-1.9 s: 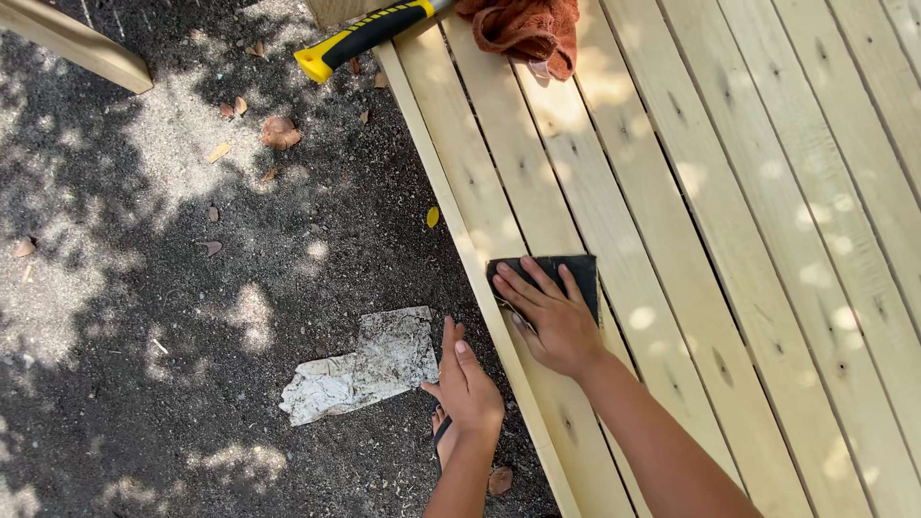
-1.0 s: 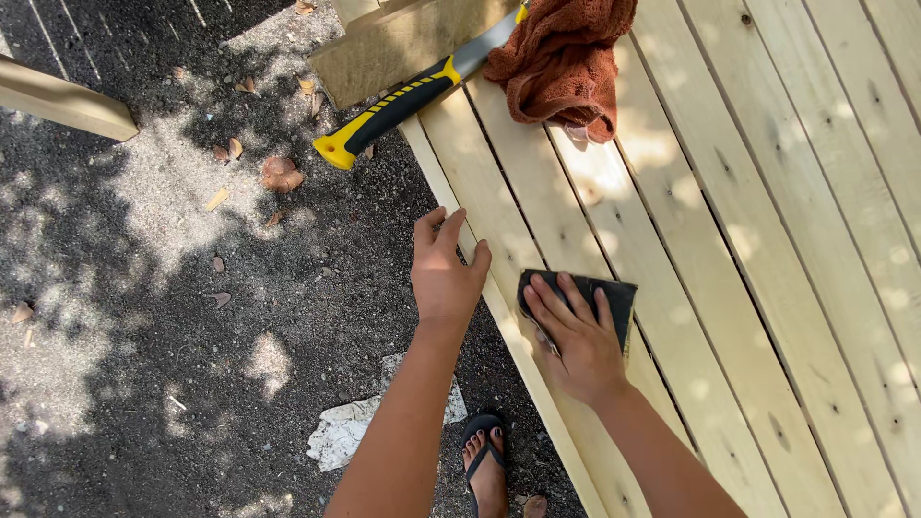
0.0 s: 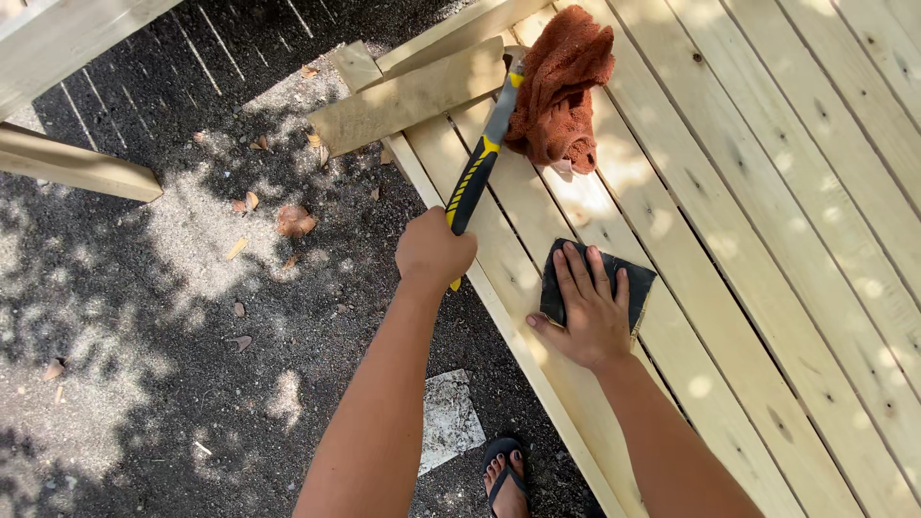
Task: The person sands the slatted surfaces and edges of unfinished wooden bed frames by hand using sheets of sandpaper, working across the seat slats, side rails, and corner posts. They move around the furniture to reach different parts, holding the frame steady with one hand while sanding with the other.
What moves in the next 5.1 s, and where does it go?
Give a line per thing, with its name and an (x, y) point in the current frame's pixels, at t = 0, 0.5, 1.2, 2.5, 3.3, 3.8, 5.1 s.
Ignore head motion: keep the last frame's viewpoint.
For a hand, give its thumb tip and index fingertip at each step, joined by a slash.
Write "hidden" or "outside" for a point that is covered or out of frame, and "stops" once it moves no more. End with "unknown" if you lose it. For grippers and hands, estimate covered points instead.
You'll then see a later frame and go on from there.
black sandpaper sheet: (596, 288) (604, 298) (604, 298) (601, 322) (548, 343) (601, 334) (511, 199)
yellow and black claw hammer: (484, 155) (562, 243) (591, 347) (723, 316) (768, 275) (758, 276) (785, 264)
rust-orange cloth: (560, 89) (611, 118) stops
left hand: (462, 239)/(447, 234) (574, 375)/(573, 363) (464, 349)/(465, 345) (547, 330)/(539, 310) (488, 334)/(477, 317) (537, 320)/(525, 300) (462, 264)/(449, 253)
right hand: (533, 324)/(563, 256) (601, 228)/(541, 235) (575, 332)/(592, 338) (696, 293)/(702, 322) (740, 255)/(749, 278) (731, 257)/(748, 278) (480, 224)/(474, 176)

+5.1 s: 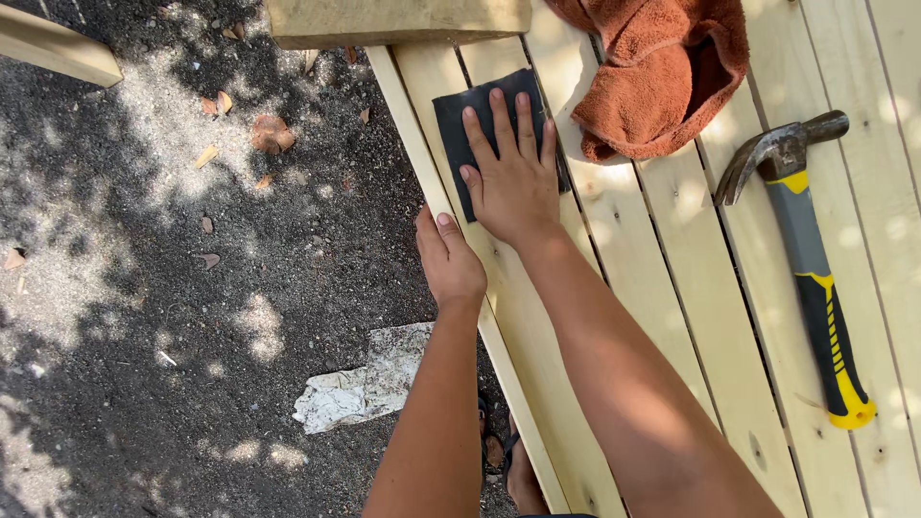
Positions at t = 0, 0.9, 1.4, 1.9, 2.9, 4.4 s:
black sandpaper sheet: (499, 144) (538, 215) (563, 290) (535, 210) outside (634, 470)
left hand: (438, 212)/(427, 195) (448, 224)/(437, 208) (448, 226)/(433, 210) (447, 231)/(429, 215) (424, 240)/(390, 218) (569, 362)/(609, 333)
right hand: (465, 167)/(466, 105) (534, 241)/(603, 185) (536, 335)/(508, 269) (505, 261)/(486, 208) outside/(676, 501) (577, 459)/(620, 428)

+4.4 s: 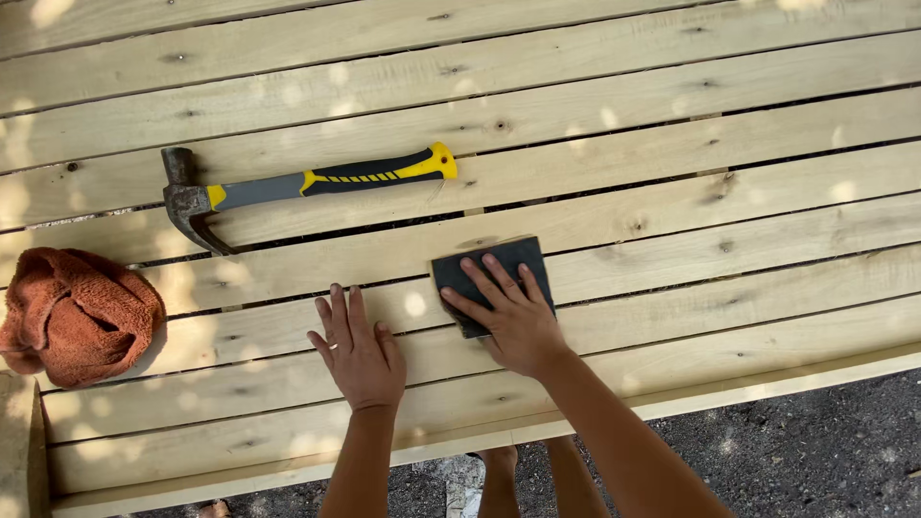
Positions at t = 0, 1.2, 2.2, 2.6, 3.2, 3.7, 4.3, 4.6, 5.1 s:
black sandpaper sheet: (492, 286) (698, 219) (875, 227) (614, 319) (621, 358) (862, 294) (633, 388) (632, 374) (809, 454)
left hand: (380, 327)/(352, 290) (534, 205)/(529, 164) (517, 216)/(504, 172) (519, 219)/(499, 175) (515, 228)/(487, 180) (506, 223)/(479, 177) (699, 256)/(728, 228) (691, 254)/(719, 229) (686, 251)/(713, 226)
right hand: (482, 332)/(448, 293) (638, 238)/(664, 183) (813, 220)/(848, 192) (571, 335)/(585, 291) (572, 331)/(616, 315) (817, 268)/(861, 254) (590, 378)/(642, 377) (591, 350)/(649, 342) (749, 445)/(818, 428)

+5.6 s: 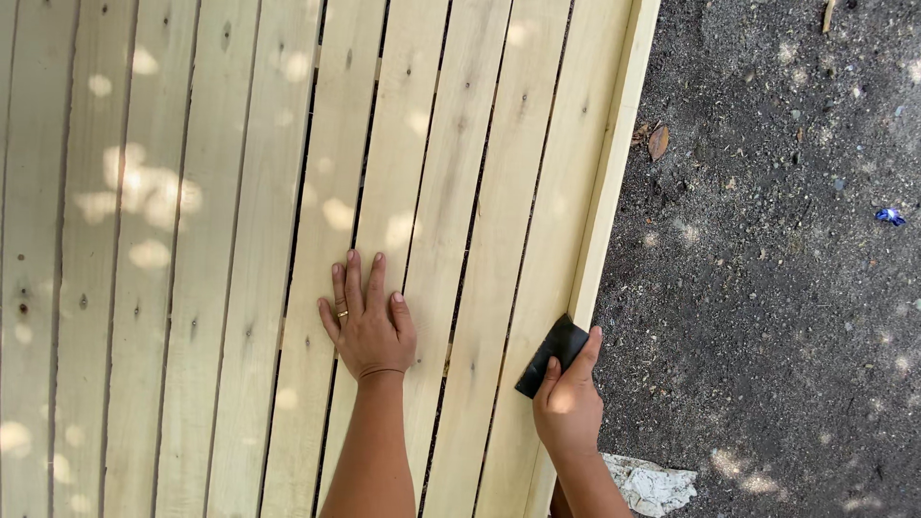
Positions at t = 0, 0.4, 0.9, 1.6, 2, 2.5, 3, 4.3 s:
black sandpaper sheet: (555, 358) (591, 170) (517, 492) (523, 462) (571, 243) outside (552, 336) (588, 166)
left hand: (394, 294)/(380, 254) (392, 284)/(376, 242) (480, 336)/(465, 292) (488, 272)/(483, 234) (502, 198)/(477, 146) (500, 221)/(489, 175) (498, 231)/(484, 188) (501, 226)/(487, 181)
right hand: (552, 356)/(602, 326) (594, 175)/(639, 143) (519, 500)/(561, 467) (526, 463)/(557, 429) (573, 251)/(600, 234) outside (551, 333)/(590, 308) (587, 169)/(620, 153)

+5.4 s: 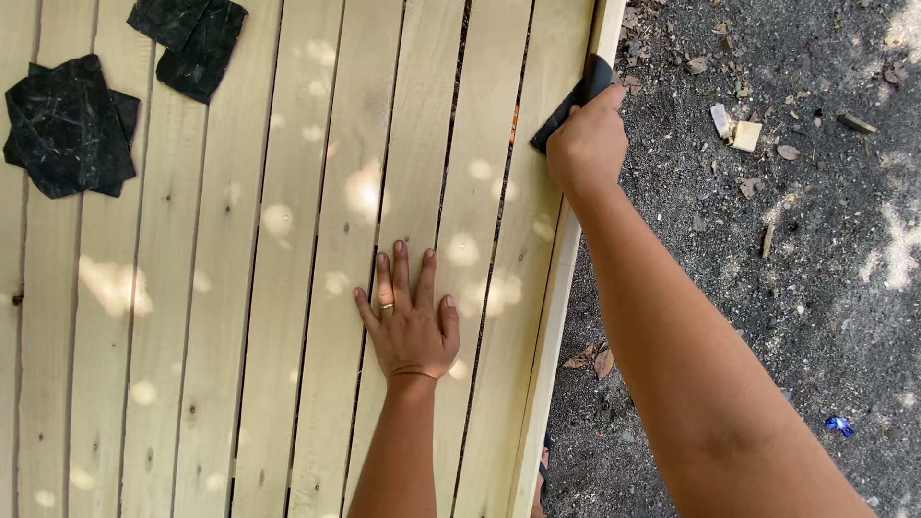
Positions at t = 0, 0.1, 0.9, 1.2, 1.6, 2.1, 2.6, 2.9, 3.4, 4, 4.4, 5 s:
black sandpaper sheet: (574, 105) (581, 66) (540, 283) (527, 360) (545, 269) (558, 205) outside (537, 320) (566, 150) (578, 52) (562, 149) (571, 93)
left hand: (445, 297)/(429, 250) (445, 301)/(428, 256) (443, 306)/(426, 259) (445, 307)/(429, 260) (444, 306)/(428, 259) (445, 306)/(428, 258) (444, 308)/(426, 259) (445, 311)/(428, 262) (442, 323)/(424, 278) (460, 211)/(448, 163) (460, 212)/(448, 162) (459, 222)/(446, 170)
right hand: (572, 88)/(606, 80) (578, 35)/(617, 21) (542, 285)/(574, 266) (532, 357)/(562, 334) (544, 281)/(569, 289) (560, 200)/(588, 208) (507, 513)/(547, 489) (539, 322)/(569, 325) (567, 147)/(597, 150) (577, 21)/(611, 41) (573, 122)/(591, 145) (589, 56)/(600, 89)

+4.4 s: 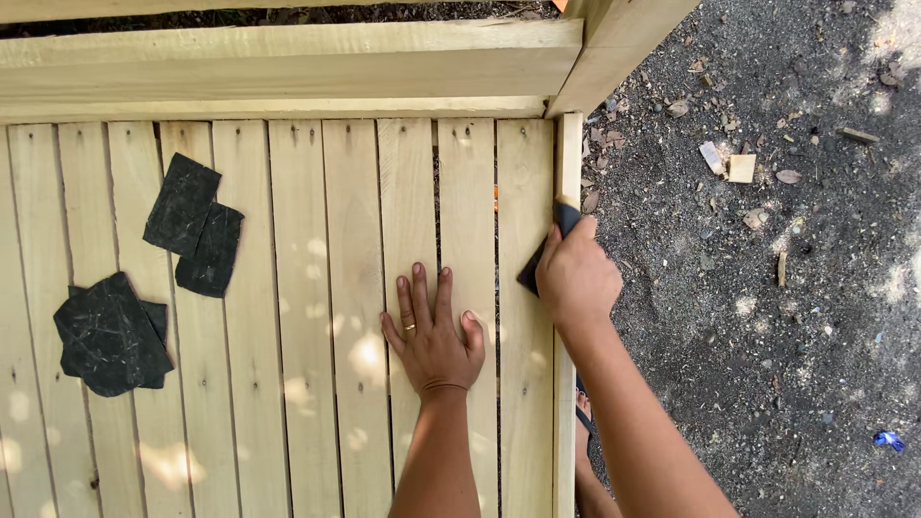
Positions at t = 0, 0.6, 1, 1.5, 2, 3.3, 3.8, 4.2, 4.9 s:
black sandpaper sheet: (550, 248) (549, 190) (553, 234) (551, 337) (552, 393) (548, 275) (562, 273) (545, 450) (531, 463)
left hand: (463, 316)/(444, 271) (464, 323)/(443, 277) (466, 322)/(445, 276) (468, 324)/(447, 279) (469, 318)/(448, 274) (467, 316)/(446, 269) (452, 325)/(431, 278) (442, 332)/(421, 285) (427, 334)/(406, 285)
right hand: (555, 223)/(577, 238) (560, 158)/(577, 179) (573, 196)/(580, 197) (569, 296)/(577, 281) (560, 353)/(584, 328) (558, 249)/(572, 236) (573, 223)/(537, 226) (552, 368)/(543, 355) (549, 384)/(566, 350)

